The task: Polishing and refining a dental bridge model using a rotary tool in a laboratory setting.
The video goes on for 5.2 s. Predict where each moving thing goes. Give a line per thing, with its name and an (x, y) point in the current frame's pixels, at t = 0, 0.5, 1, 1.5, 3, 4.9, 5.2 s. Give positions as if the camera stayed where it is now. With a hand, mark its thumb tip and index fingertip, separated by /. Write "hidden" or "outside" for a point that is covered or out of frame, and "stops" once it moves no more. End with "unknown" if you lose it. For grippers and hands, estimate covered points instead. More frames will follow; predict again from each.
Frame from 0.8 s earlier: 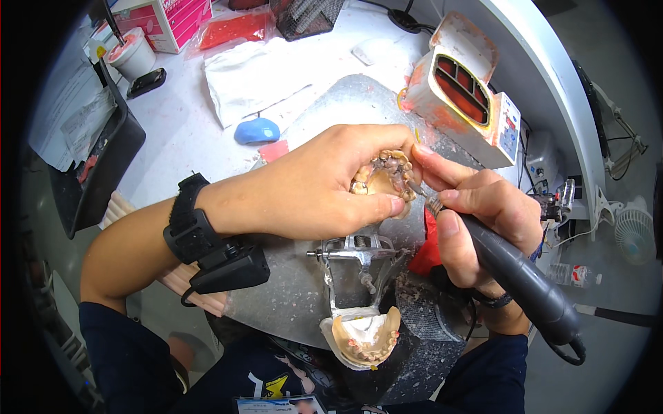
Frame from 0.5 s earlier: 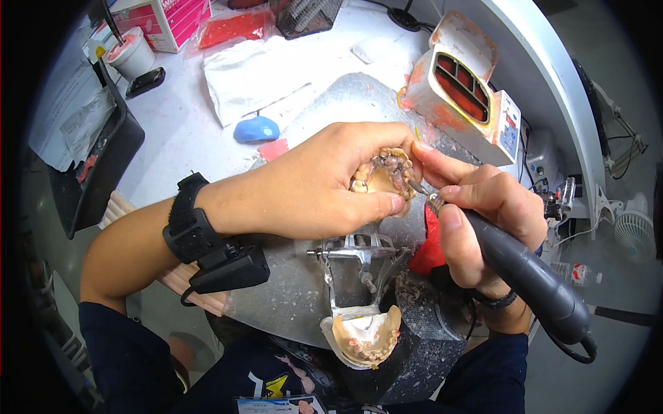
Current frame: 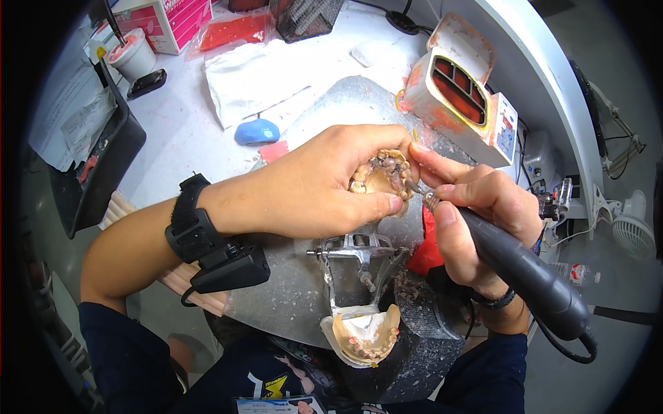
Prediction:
dark grey rotary handpiece: (513, 265) (505, 265) (503, 265) (501, 269) (488, 215) (483, 246) (465, 235)
metal articulator with dental casts: (365, 257) (364, 257) (362, 257) (362, 257) (378, 252) (368, 252) (350, 249)
left hand: (398, 207)/(417, 177) (400, 209)/(413, 180) (400, 210)/(415, 179) (398, 209)/(409, 180) (392, 314)/(390, 167) (343, 292)/(401, 203) (309, 307)/(366, 232)
right hand: (433, 202)/(445, 198) (429, 201)/(441, 196) (427, 203)/(441, 195) (423, 202)/(441, 198) (442, 184)/(439, 179) (435, 233)/(460, 211) (438, 221)/(461, 205)

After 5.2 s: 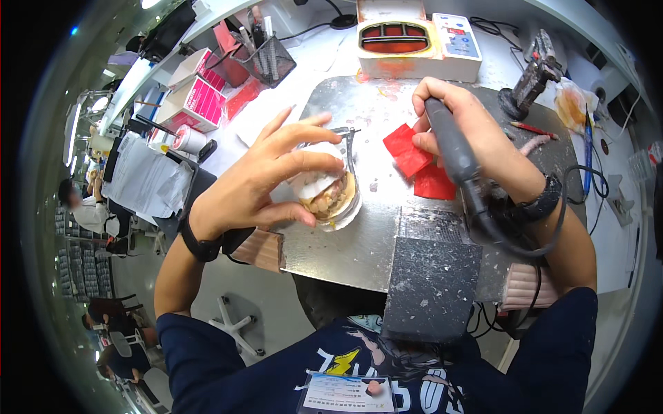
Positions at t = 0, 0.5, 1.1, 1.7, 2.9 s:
dark grey rotary handpiece: (452, 143) (458, 180) (446, 164) (448, 168) (369, 141)
metal articulator with dental casts: (328, 184) (343, 165) (366, 174) (367, 176) (339, 194)
red articulating paper: (434, 183) (434, 183) (405, 195) (406, 199) (358, 169)
left hand: (315, 236)/(335, 169) (334, 212)/(336, 116) (358, 224)/(392, 186) (362, 230)/(395, 189) (352, 165)/(351, 127)
right hand: (415, 142)/(425, 118) (449, 162)/(445, 142) (406, 188)/(410, 150) (405, 188)/(411, 153) (346, 141)/(359, 121)

